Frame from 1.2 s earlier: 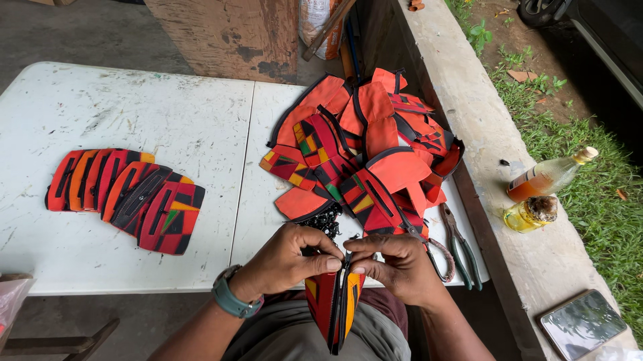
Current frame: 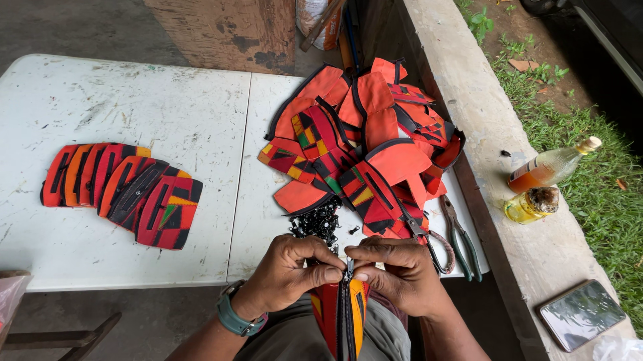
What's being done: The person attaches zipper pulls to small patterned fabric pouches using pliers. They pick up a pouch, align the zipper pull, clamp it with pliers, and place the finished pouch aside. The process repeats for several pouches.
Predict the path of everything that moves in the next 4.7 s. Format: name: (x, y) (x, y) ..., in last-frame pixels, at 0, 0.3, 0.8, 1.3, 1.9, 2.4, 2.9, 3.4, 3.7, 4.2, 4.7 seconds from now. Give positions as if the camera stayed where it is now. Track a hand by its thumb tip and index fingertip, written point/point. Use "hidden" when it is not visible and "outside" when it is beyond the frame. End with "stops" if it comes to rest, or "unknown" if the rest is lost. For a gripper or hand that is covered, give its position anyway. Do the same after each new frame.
red and orange patterned zipper pouch: (342, 316) (335, 321) (342, 321) (342, 324) (343, 322) (343, 323) (338, 320) (338, 312) (339, 308) (326, 308) (320, 289)
small black zipper pull: (350, 267) (348, 273) (352, 271) (351, 277) (352, 273) (351, 274) (347, 273) (352, 270) (351, 265) (354, 273) (339, 259)
left hand: (338, 274)/(341, 270) (339, 285)/(337, 281) (341, 281)/(337, 277) (341, 282)/(342, 280) (342, 279)/(343, 274) (340, 279)/(342, 275) (341, 272)/(340, 272) (347, 261)/(346, 261) (343, 259)/(344, 258) (347, 254)/(347, 251) (331, 241)/(332, 238)
right hand: (360, 276)/(352, 255) (357, 282)/(347, 263) (365, 283)/(357, 260) (364, 288)/(353, 266) (364, 281)/(356, 260) (364, 283)/(355, 262) (357, 274)/(348, 261) (363, 266)/(356, 254) (360, 266)/(355, 249) (358, 274)/(364, 269) (343, 280)/(354, 269)

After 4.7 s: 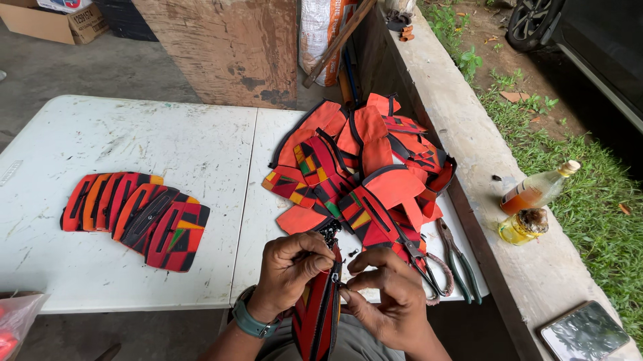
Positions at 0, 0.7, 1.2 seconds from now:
red and orange patterned zipper pouch: (318, 306) (344, 292) (360, 251)
small black zipper pull: (337, 278) (351, 238) (361, 236)
left hand: (329, 260)/(330, 258) (290, 204)/(314, 204) (368, 277)/(355, 219)
right hand: (340, 297)/(351, 286) (362, 234)/(379, 216) (370, 232)/(381, 217)

